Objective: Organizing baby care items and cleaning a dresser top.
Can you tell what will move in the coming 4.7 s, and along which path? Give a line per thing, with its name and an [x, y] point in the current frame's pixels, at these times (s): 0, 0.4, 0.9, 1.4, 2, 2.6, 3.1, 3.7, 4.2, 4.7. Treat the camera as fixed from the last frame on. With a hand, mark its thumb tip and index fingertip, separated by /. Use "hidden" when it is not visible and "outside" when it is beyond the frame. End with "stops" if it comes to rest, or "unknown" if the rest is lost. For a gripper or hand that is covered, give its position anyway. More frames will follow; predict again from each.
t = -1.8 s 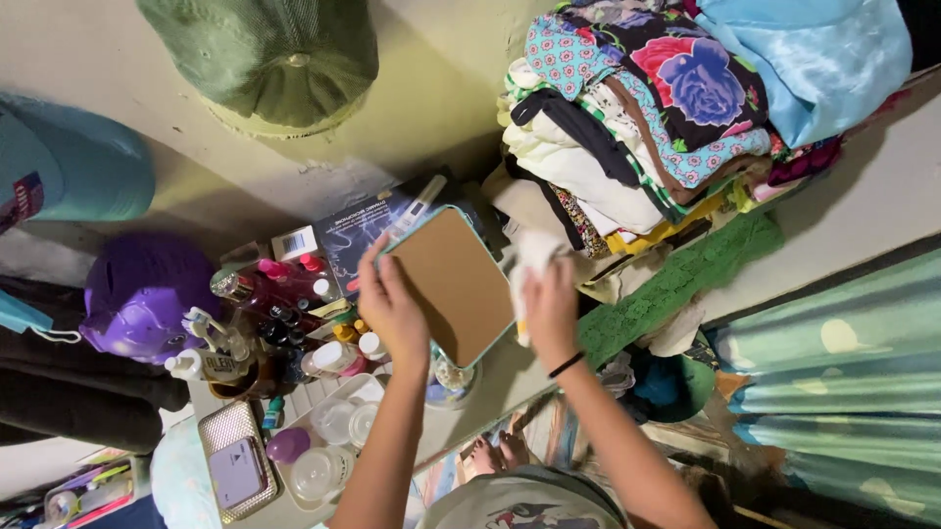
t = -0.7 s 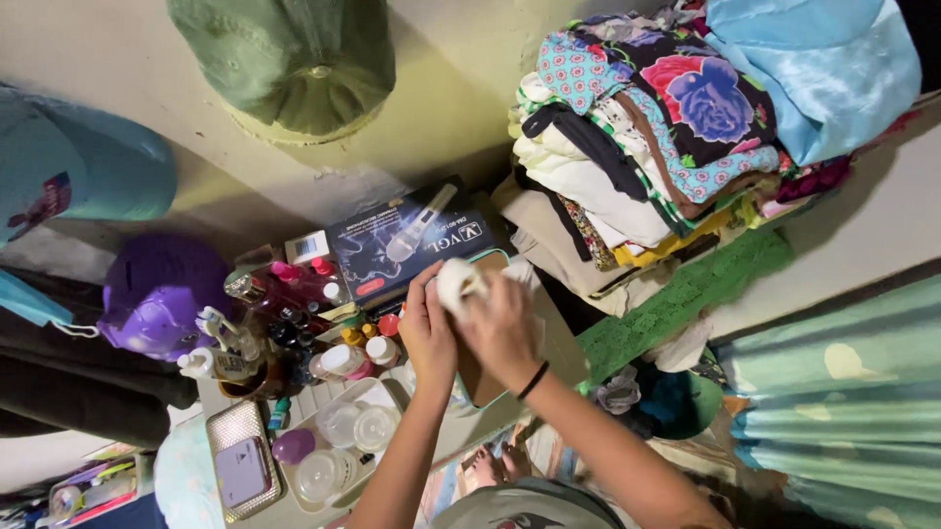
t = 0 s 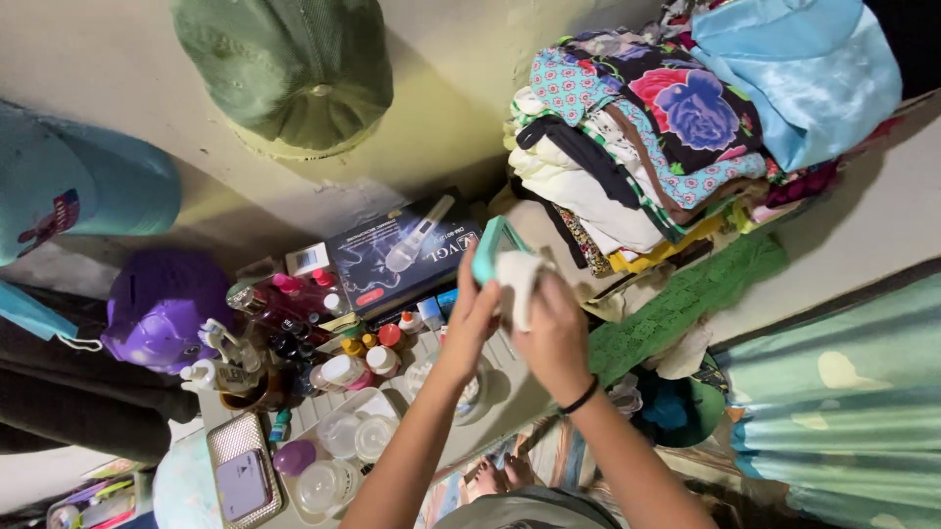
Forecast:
teal picture frame: [501, 264] [495, 266] [468, 280] [478, 283] [464, 306] [479, 312] [453, 318] [476, 311] [472, 309] [455, 270]
white cloth with yellow stripe: [519, 282] [498, 263] [477, 275] [506, 266] [459, 292] [505, 251] [487, 304] [493, 314] [510, 294] [521, 295]
left hand: [491, 283]/[479, 246] [463, 269]/[466, 261] [458, 293]/[440, 278] [477, 306]/[453, 282] [464, 322]/[461, 308] [471, 329]/[464, 308] [471, 333]/[435, 284] [446, 339]/[459, 317] [446, 325]/[448, 308] [415, 301]/[402, 281]
right hand: [515, 311]/[524, 288] [491, 294]/[500, 275] [475, 297]/[476, 278] [497, 291]/[508, 262] [470, 301]/[477, 291] [510, 267]/[511, 244] [496, 315]/[511, 290] [486, 334]/[500, 300] [491, 308]/[516, 274] [522, 284]/[523, 274]

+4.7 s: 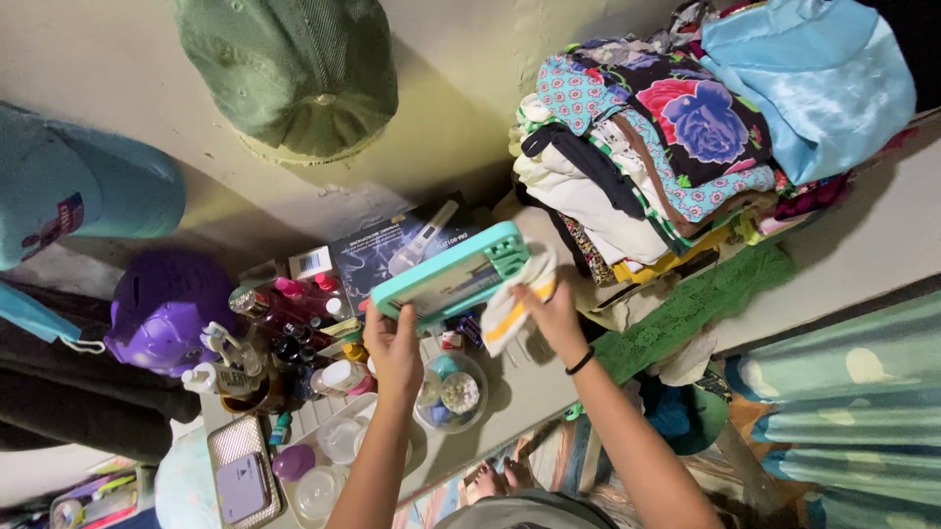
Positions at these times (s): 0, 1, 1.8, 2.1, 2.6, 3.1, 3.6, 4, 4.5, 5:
teal picture frame: [450, 276] [445, 312] [462, 329] [452, 302] [468, 343] [478, 352] [493, 363] [458, 346] [494, 354] [473, 334]
white cloth with yellow stripe: [518, 301] [507, 304] [484, 265] [465, 336] [474, 257] [475, 270] [488, 279] [562, 290] [563, 284] [556, 319]
left hand: [410, 308]/[396, 287] [419, 315]/[411, 287] [429, 319]/[407, 283] [412, 315]/[398, 281] [428, 326]/[418, 293] [439, 333]/[434, 298] [459, 346]/[458, 307] [411, 339]/[401, 301] [460, 346]/[452, 307] [429, 330]/[413, 297]
right hand: [518, 290]/[520, 280] [516, 329]/[505, 301] [477, 292]/[493, 264] [439, 379]/[442, 344] [477, 284]/[503, 255] [490, 293]/[492, 269] [488, 301]/[489, 275] [554, 300]/[563, 286] [542, 292]/[545, 298] [555, 318]/[554, 324]

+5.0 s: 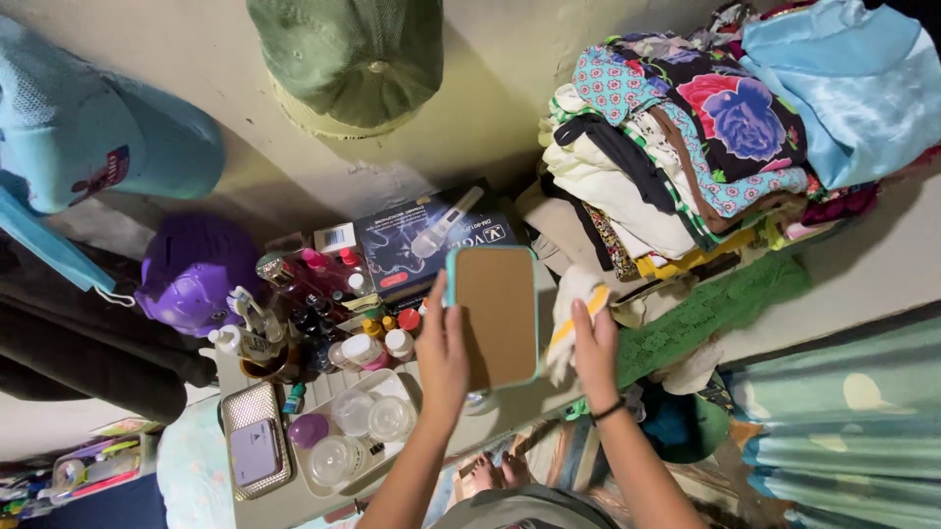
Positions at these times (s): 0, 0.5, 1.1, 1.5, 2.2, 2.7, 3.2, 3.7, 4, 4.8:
teal picture frame: [494, 317] [498, 303] [380, 178] [385, 173] [379, 174] [380, 174] [374, 183] stops
white cloth with yellow stripe: [575, 312] [567, 371] [562, 304] [549, 322] [541, 333] [543, 337] [540, 323] [535, 303] [524, 309] [558, 329]
left hand: [453, 309]/[439, 274] [453, 290]/[434, 234] [355, 167]/[356, 151] [353, 162]/[350, 133] [367, 165]/[367, 152] [378, 167]/[376, 139] [378, 224]/[373, 199] [269, 451]/[256, 444] [297, 478]/[289, 469] [310, 488]/[297, 470]
right hand: [574, 309]/[571, 316] [555, 315]/[530, 306] [572, 273]/[559, 268] [557, 294]/[545, 289] [548, 304]/[536, 300] [546, 307]/[534, 305] [541, 297]/[534, 290] [530, 282]/[529, 264] [518, 289]/[521, 266] [548, 309]/[555, 286]

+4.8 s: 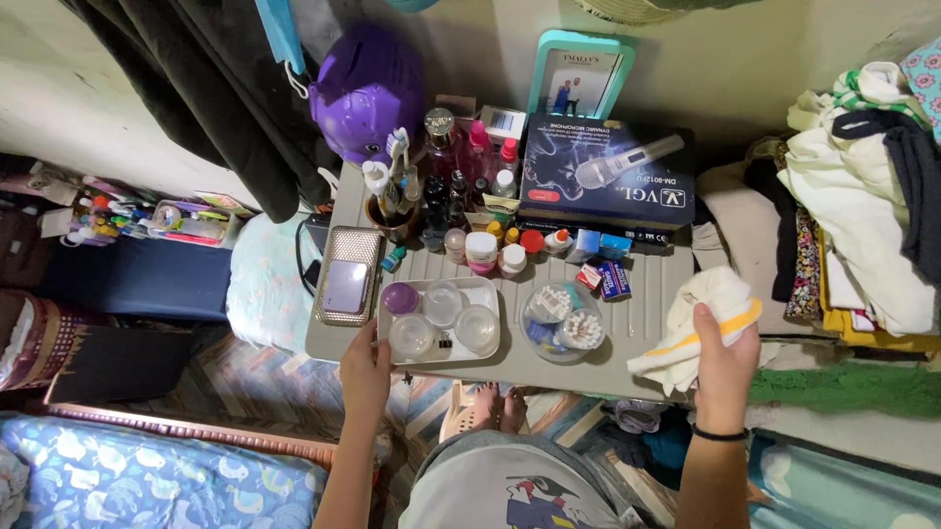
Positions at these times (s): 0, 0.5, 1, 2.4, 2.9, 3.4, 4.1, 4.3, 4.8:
white cloth with yellow stripe: [697, 332] [647, 343] stops
clear baby bottle: [410, 336] [410, 336] [395, 340] [497, 293] [699, 294] [688, 336] [612, 274] [538, 296] [521, 298]
clear baby bottle: [476, 329] [476, 329] [482, 333] [721, 323] [749, 375] [802, 410] [719, 342] [631, 315] [670, 284]
left hand: [383, 341]/[378, 320] [406, 341]/[382, 314] [400, 345]/[350, 319] [507, 323]/[465, 272] [705, 333]/[702, 261] [697, 371]/[720, 303] [614, 298]/[575, 231] [543, 317]/[497, 257] [532, 318]/[485, 259]
right hand: [702, 308]/[718, 288] [643, 328]/[662, 310] [476, 361]/[482, 314] [694, 330]/[771, 306] [722, 374]/[792, 358] [779, 408]/[860, 404] [762, 378]/[702, 330] [648, 351]/[635, 299] [655, 309]/[672, 271]

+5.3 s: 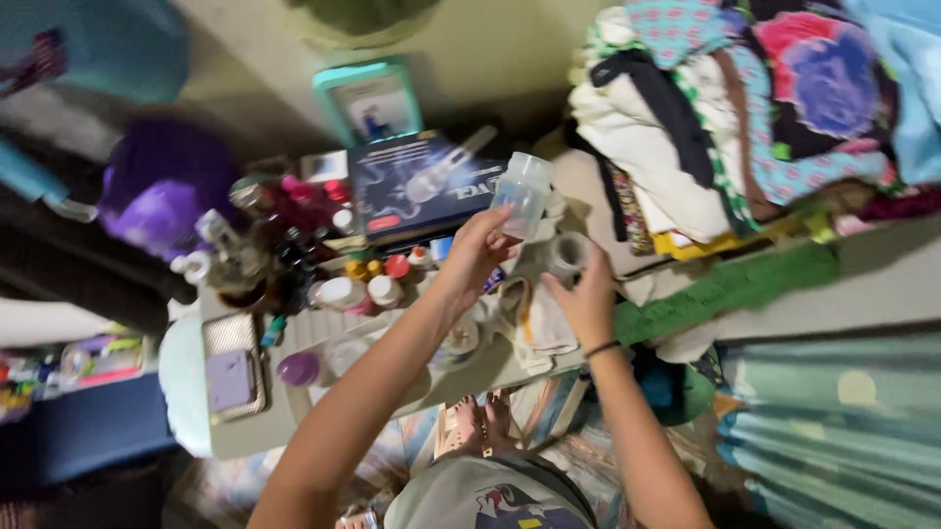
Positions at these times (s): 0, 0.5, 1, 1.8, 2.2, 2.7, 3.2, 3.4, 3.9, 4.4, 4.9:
clear baby bottle: [520, 195] [534, 216] [530, 246] [502, 246] stops
clear baby bottle: [569, 257] [561, 253] [562, 253] [548, 247] stops
clear dome bottle cap: [347, 356] [347, 356] [347, 356] [347, 356] [347, 356] [341, 358] [239, 422] [241, 439] [277, 461] [296, 480] [283, 511]
white bottle ring with nipple: hidden hidden hidden hidden hidden hidden [341, 360] [364, 365] [314, 482] [319, 483] [313, 503]
left hand: [500, 214]/[510, 222] [542, 251]/[519, 193] [527, 282]/[522, 219] [481, 276]/[484, 222] [344, 383]/[316, 353] [349, 364]/[316, 333] [201, 441]/[218, 421] [198, 460]/[227, 432] [232, 473]/[269, 445] [285, 484]/[279, 444] outside/[295, 472]
right hand: [546, 275]/[588, 239] [555, 295]/[595, 261] [555, 274]/[571, 249] [561, 322]/[578, 291] [501, 362]/[500, 349] [368, 394]/[367, 372] [345, 384]/[346, 346] [355, 393]/[367, 351] [314, 503]/[313, 435] outside/[324, 439] outside/[292, 489]

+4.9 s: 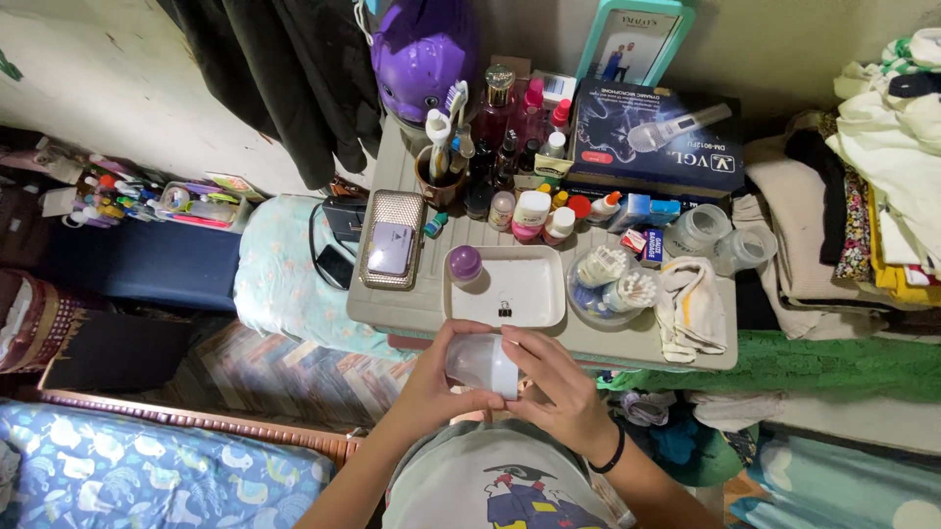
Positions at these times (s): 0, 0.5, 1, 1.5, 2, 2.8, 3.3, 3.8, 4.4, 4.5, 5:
clear dome bottle cap: [470, 360] [471, 352] [471, 346] [478, 340] [485, 328] [636, 327] [660, 321] [725, 304] [774, 249] [784, 241] [784, 241]
white bottle ring with nipple: [503, 366] [505, 358] [509, 353] [515, 349] [519, 337] [630, 358] [652, 346] [713, 317] [764, 259] [772, 249] [772, 249]
left hand: [501, 402]/[486, 334] [503, 393]/[480, 323] [503, 397]/[484, 319] [507, 391]/[485, 313] [515, 381]/[494, 300] [636, 345]/[630, 303] [617, 316]/[633, 299] [680, 327]/[684, 286] [538, 289]/[537, 269] [505, 280]/[502, 261] [497, 293]/[496, 292]
right hand: [510, 404]/[507, 342] [499, 391]/[507, 328] [499, 389]/[513, 332] [500, 382]/[518, 322] [510, 365]/[521, 313] [664, 331]/[639, 304] [689, 334]/[667, 297] [712, 318]/[730, 297] [730, 259]/[806, 237] [753, 260]/[825, 245] [676, 327]/[687, 312]

